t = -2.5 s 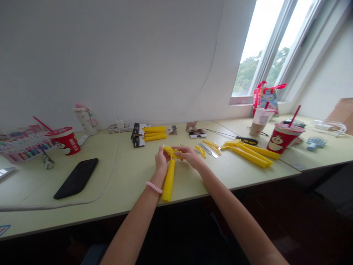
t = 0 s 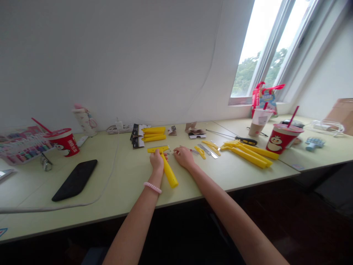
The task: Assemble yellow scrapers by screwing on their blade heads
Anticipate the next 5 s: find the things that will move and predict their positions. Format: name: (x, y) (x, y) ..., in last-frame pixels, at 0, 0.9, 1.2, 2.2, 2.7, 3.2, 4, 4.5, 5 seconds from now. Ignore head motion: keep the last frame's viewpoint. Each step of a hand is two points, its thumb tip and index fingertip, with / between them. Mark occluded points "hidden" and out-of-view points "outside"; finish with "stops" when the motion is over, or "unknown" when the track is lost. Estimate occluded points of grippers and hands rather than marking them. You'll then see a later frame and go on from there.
yellow scraper: (167, 166) (172, 174) (172, 174) (168, 169) (166, 167) (167, 168) (170, 170) stops
left hand: (160, 150)/(162, 152) (179, 153)/(181, 156) (180, 154)/(181, 156) (165, 150)/(166, 152) (160, 151)/(161, 151) (161, 151)/(163, 152) (170, 151)/(171, 153) (171, 151)/(172, 153) (174, 152)/(176, 156)

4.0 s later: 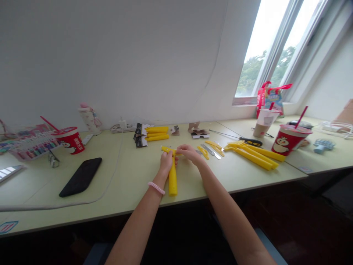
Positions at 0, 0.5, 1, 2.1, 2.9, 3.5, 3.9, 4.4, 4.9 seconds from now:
yellow scraper: (173, 169) (173, 170) (173, 170) (173, 169) (169, 167) (164, 153) (164, 155) (167, 157) (167, 157)
left hand: (173, 150)/(174, 152) (173, 150)/(175, 153) (177, 151)/(179, 155) (174, 164)/(181, 153) (171, 162)/(176, 151) (168, 146)/(165, 135) (168, 148)/(167, 137) (173, 152)/(172, 141) (173, 153)/(172, 141)
right hand: (178, 151)/(177, 153) (179, 152)/(178, 152) (181, 152)/(182, 152) (182, 151)/(184, 151) (183, 143)/(180, 148) (170, 153)/(170, 154) (175, 154)/(174, 156) (183, 144)/(183, 145) (182, 145)/(182, 145)

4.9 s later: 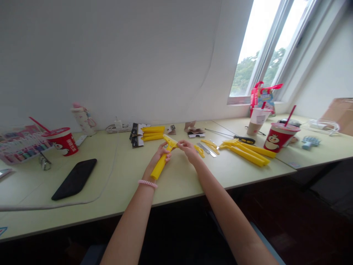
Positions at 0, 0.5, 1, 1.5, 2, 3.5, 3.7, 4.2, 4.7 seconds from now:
small red-tipped screwdriver: hidden hidden (191, 146) (190, 141) (188, 142) (188, 143) (188, 142) stops
right hand: (178, 144)/(178, 145) (184, 143)/(182, 142) (195, 146)/(194, 147) (193, 140)/(192, 141) (191, 140)/(190, 142) (190, 139)/(190, 141) (192, 138)/(189, 141) (192, 138)/(190, 138) (191, 139)/(188, 136)

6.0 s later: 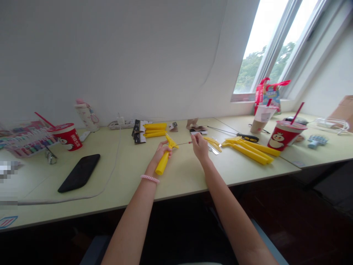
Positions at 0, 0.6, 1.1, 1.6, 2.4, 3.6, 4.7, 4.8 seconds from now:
right hand: (193, 135)/(194, 141) (194, 136)/(192, 136) (194, 134)/(194, 137) (196, 135)/(193, 134) (194, 135)/(193, 132) (195, 135)/(193, 135) (197, 134)/(195, 139) (195, 135)/(194, 137)

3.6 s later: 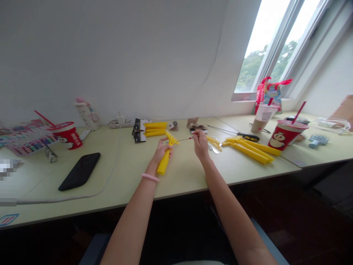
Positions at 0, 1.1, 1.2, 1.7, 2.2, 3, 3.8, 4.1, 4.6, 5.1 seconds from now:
yellow scraper: (167, 153) (166, 153) (166, 153) (167, 153) (167, 154) (167, 154) (160, 150) (159, 149) (157, 150) (165, 154)
small red-tipped screwdriver: (190, 138) (192, 139) (191, 139) (191, 139) (192, 140) (192, 139) (185, 145) (176, 142) (171, 144) (186, 137)
left hand: (173, 147)/(168, 139) (172, 146)/(168, 138) (172, 147)/(168, 138) (173, 147)/(169, 138) (173, 147)/(170, 139) (173, 147)/(170, 138) (162, 141)/(156, 135) (161, 141)/(156, 134) (158, 140)/(154, 135) (171, 146)/(171, 137)
right hand: (195, 134)/(193, 134) (197, 134)/(195, 138) (196, 134)/(195, 137) (195, 134)/(194, 137) (195, 134)/(195, 137) (192, 134)/(195, 139) (186, 144)/(184, 146) (173, 146)/(173, 146) (167, 147)/(167, 148) (180, 134)/(180, 135)

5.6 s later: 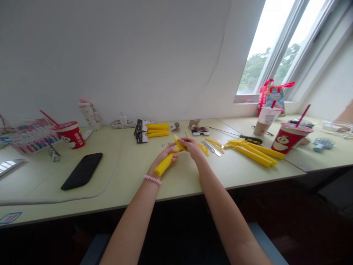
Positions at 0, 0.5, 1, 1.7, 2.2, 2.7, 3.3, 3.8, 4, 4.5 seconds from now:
right hand: (179, 140)/(179, 140) (180, 141)/(180, 142) (183, 137)/(186, 136) (197, 134)/(195, 136) (194, 135)/(194, 139) (193, 135)/(192, 138) (197, 135)/(194, 137) stops

